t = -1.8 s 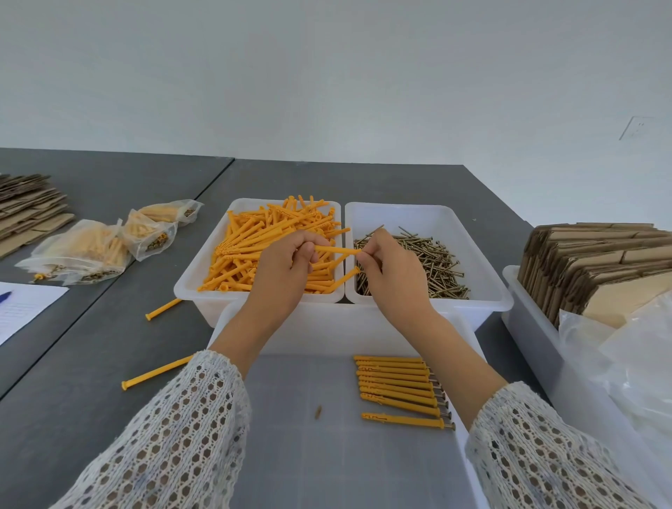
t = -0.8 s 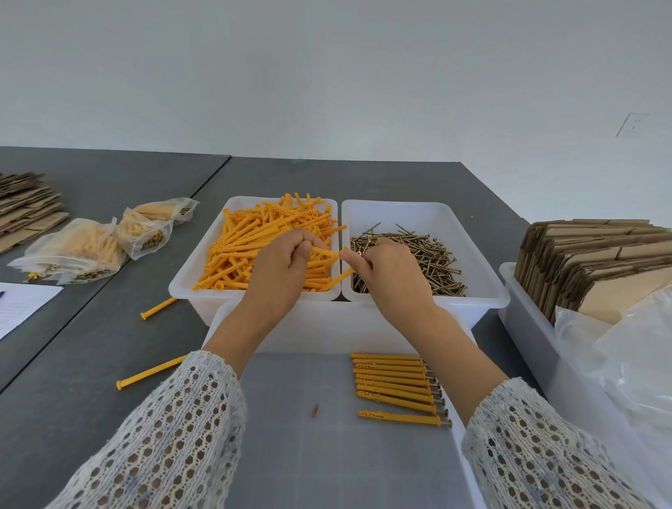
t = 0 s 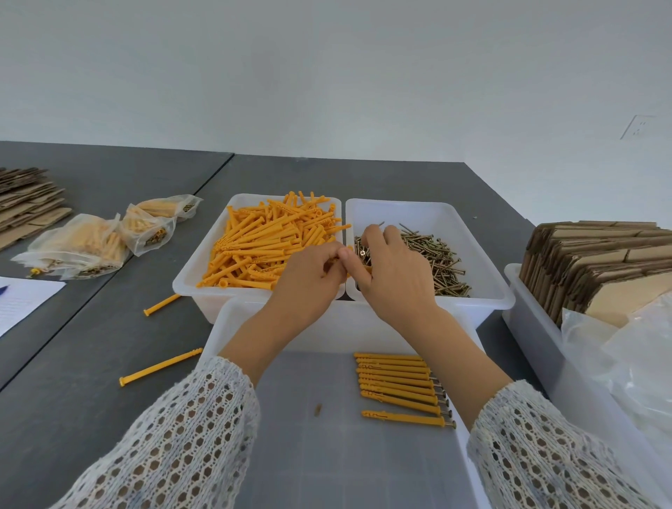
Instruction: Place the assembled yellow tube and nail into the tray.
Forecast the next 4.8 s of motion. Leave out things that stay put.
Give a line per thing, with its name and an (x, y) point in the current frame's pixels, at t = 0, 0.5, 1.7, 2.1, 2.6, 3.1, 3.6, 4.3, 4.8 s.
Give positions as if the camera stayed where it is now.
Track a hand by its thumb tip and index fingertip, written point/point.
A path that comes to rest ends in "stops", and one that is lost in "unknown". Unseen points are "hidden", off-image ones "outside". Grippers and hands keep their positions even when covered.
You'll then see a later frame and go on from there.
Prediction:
yellow plastic tube: hidden hidden (399, 410) (417, 445) (419, 429) (419, 425) (401, 422) stops
metal nail: hidden hidden (437, 371) (457, 445) (452, 430) stops
left hand: (346, 254)/(354, 269) (353, 269)/(367, 287) (406, 414)/(392, 418) (411, 441)/(397, 426) (405, 414)/(401, 410) (426, 421)/(400, 402) (373, 271)/(372, 277) (316, 268)/(317, 265) (310, 264)/(314, 264)
right hand: (345, 248)/(370, 241) (364, 227)/(359, 240) (444, 250)/(424, 245) (439, 248)/(420, 246) (438, 248)/(420, 246) (434, 247)/(417, 249) (386, 273)/(394, 281) (401, 276)/(406, 292) (404, 282)/(405, 293)

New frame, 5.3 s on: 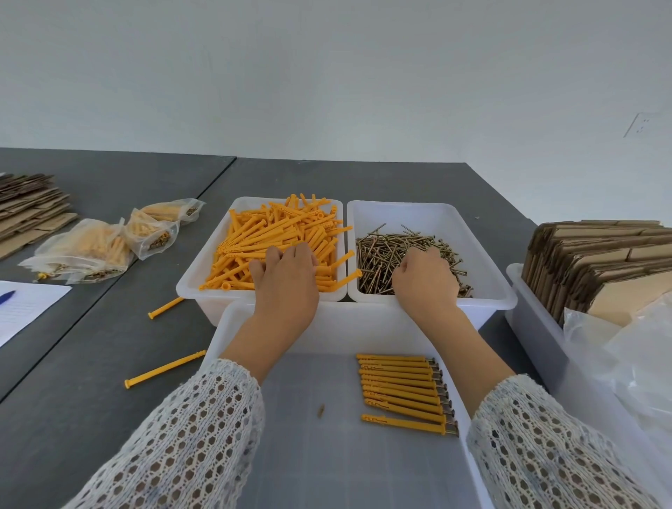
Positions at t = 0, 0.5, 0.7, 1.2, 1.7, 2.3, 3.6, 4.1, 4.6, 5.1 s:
yellow plastic tube: hidden hidden hidden (336, 262) (341, 263) (349, 250) (445, 455) (440, 433) (406, 433) (406, 433)
metal nail: hidden (400, 227) (380, 234) (360, 264) (361, 267) (377, 239) (464, 458) (457, 436) stops
yellow plastic tube: (344, 280) (344, 280) (344, 280) (344, 280) (344, 280) (344, 280) (344, 280) (344, 280) (350, 271) (356, 262)
left hand: (298, 263)/(311, 259) (321, 252)/(328, 251) (323, 252)/(329, 252) (320, 257)/(331, 257) (329, 258)/(344, 260) (347, 244)/(357, 250) (441, 442)/(426, 431) (435, 422)/(429, 416) (361, 272)/(364, 275) (351, 265)/(347, 278)
right hand: (409, 266)/(407, 272) (399, 227)/(394, 231) (384, 233)/(376, 237) (364, 262)/(357, 269) (364, 253)/(364, 265) (419, 230)/(407, 232) (390, 255)/(372, 259) (378, 257)/(365, 268) (347, 274)/(350, 278) (375, 227)/(369, 269)

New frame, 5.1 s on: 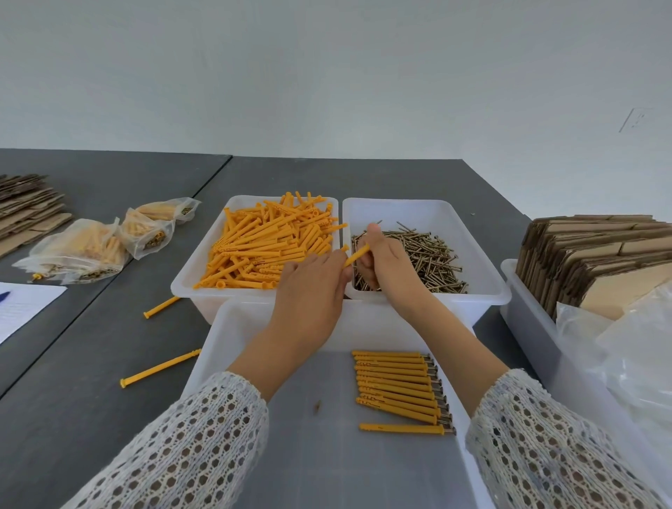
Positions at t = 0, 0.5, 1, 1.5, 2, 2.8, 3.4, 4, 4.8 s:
yellow plastic tube: (351, 259) (348, 253) (350, 260) (356, 267) (349, 263) (348, 262) (341, 261) (346, 264) (381, 293)
metal nail: hidden hidden hidden hidden (375, 239) (387, 241) (381, 241) (383, 247) (403, 285)
left hand: (345, 262)/(342, 275) (347, 254)/(336, 278) (352, 258)/(346, 272) (355, 264)/(351, 277) (347, 260)/(348, 261) (344, 259)/(349, 247) (341, 260)/(337, 258) (342, 264)/(343, 257) (385, 291)/(380, 297)
right hand: (369, 224)/(363, 266) (377, 273)/(383, 285) (386, 280)/(390, 289) (390, 264)/(383, 270) (390, 227)/(374, 232) (412, 230)/(398, 235) (410, 222)/(390, 233) (409, 231)/(394, 238) (431, 222)/(390, 240)

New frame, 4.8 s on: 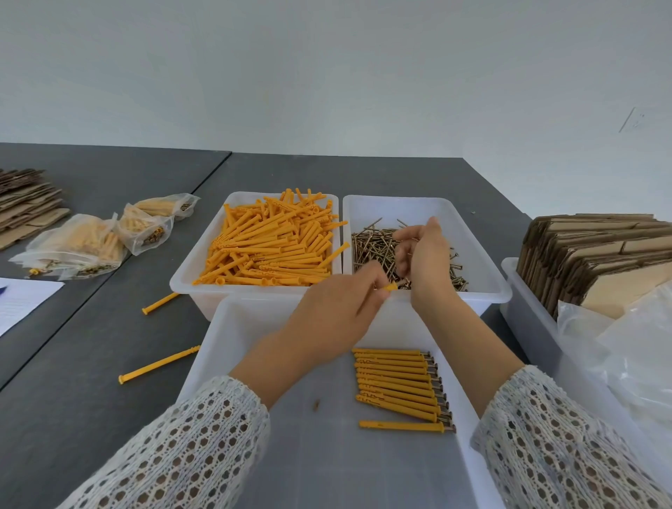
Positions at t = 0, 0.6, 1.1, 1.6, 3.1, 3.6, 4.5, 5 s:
yellow plastic tube: (381, 291) (430, 396) (431, 387) (441, 435) (404, 433) stops
metal nail: (403, 282) (446, 402) (447, 387) (459, 436) (455, 442) stops
left hand: (385, 288)/(381, 295) (432, 392)/(422, 382) (436, 381)/(422, 371) (447, 436)/(433, 426) (332, 270)/(324, 261) (334, 272)/(321, 272) (339, 273)/(344, 253) (337, 274)/(325, 263)
right hand: (432, 220)/(391, 237) (424, 228)/(393, 240) (419, 227)/(389, 242) (417, 228)/(386, 242) (373, 267)/(384, 289) (379, 266)/(391, 286) (399, 243)/(386, 242) (402, 241)/(415, 227)

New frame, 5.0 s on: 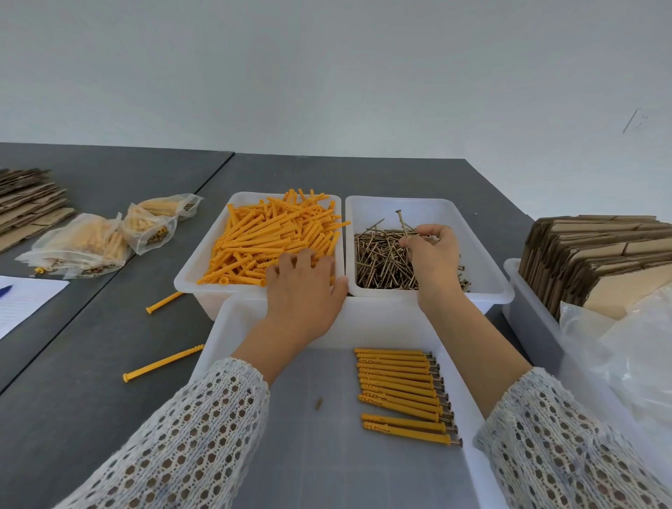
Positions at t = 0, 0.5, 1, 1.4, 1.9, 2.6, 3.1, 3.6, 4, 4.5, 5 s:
yellow plastic tube: hidden hidden hidden hidden (288, 253) (295, 209) (325, 238) hidden hidden hidden (340, 227)
metal nail: (403, 226) (402, 226) (402, 226) (398, 227) (397, 227) (400, 226) (383, 239) (363, 251) (378, 240) (355, 252) (351, 223)
left hand: (340, 274)/(327, 263) (326, 266)/(326, 270) (319, 266)/(323, 276) (295, 258)/(278, 229) (286, 257)/(288, 249) (313, 223)/(319, 226) (337, 239)/(321, 260) (345, 250)/(337, 270) (345, 251)/(337, 272) (345, 252)/(340, 269) (349, 236)/(363, 259)
right hand: (405, 241)/(417, 227) (405, 243)/(415, 227) (406, 243)/(415, 228) (407, 243)/(413, 229) (407, 242)/(411, 229) (402, 245)/(412, 229) (384, 241)/(406, 219) (364, 248)/(386, 226) (380, 239)/(406, 221) (356, 240)/(365, 242) (423, 232)/(403, 240)

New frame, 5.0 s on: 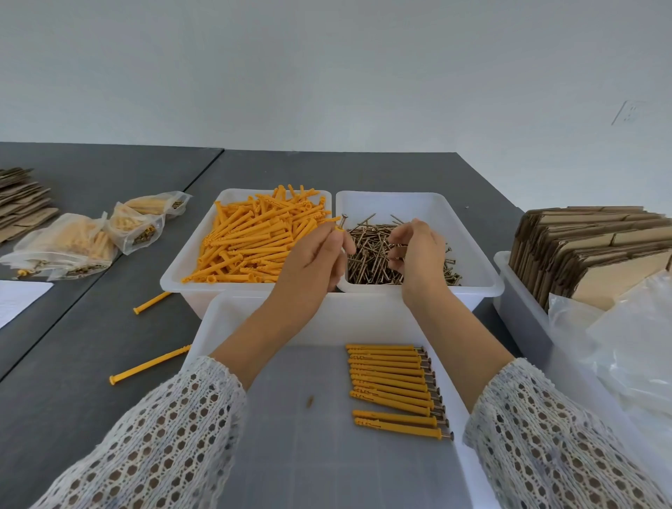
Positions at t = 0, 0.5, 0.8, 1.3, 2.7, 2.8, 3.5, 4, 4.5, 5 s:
yellow plastic tube: (329, 222) (367, 400) (437, 452) hidden (400, 442) stops
metal nail: (340, 218) (412, 360) (458, 450) (452, 442) stops
yellow plastic tube: hidden hidden hidden hidden hidden hidden (286, 247) (293, 230) (318, 241) (312, 243)
left hand: (337, 231)/(351, 254) (419, 385)/(400, 390) (446, 453)/(424, 438) (447, 434)/(424, 424) (287, 261)/(289, 256) (285, 257)/(290, 255) (280, 242)/(284, 242) (289, 224)/(293, 225) (312, 238)/(319, 240) (310, 239)/(316, 241)
right hand: (413, 226)/(393, 234) (408, 237)/(397, 235) (404, 240)/(394, 236) (402, 240)/(388, 237) (384, 277)/(384, 286) (384, 277)/(384, 286) (382, 276)/(380, 283) (383, 277)/(380, 275) (397, 250)/(392, 250) (391, 251)/(374, 250)

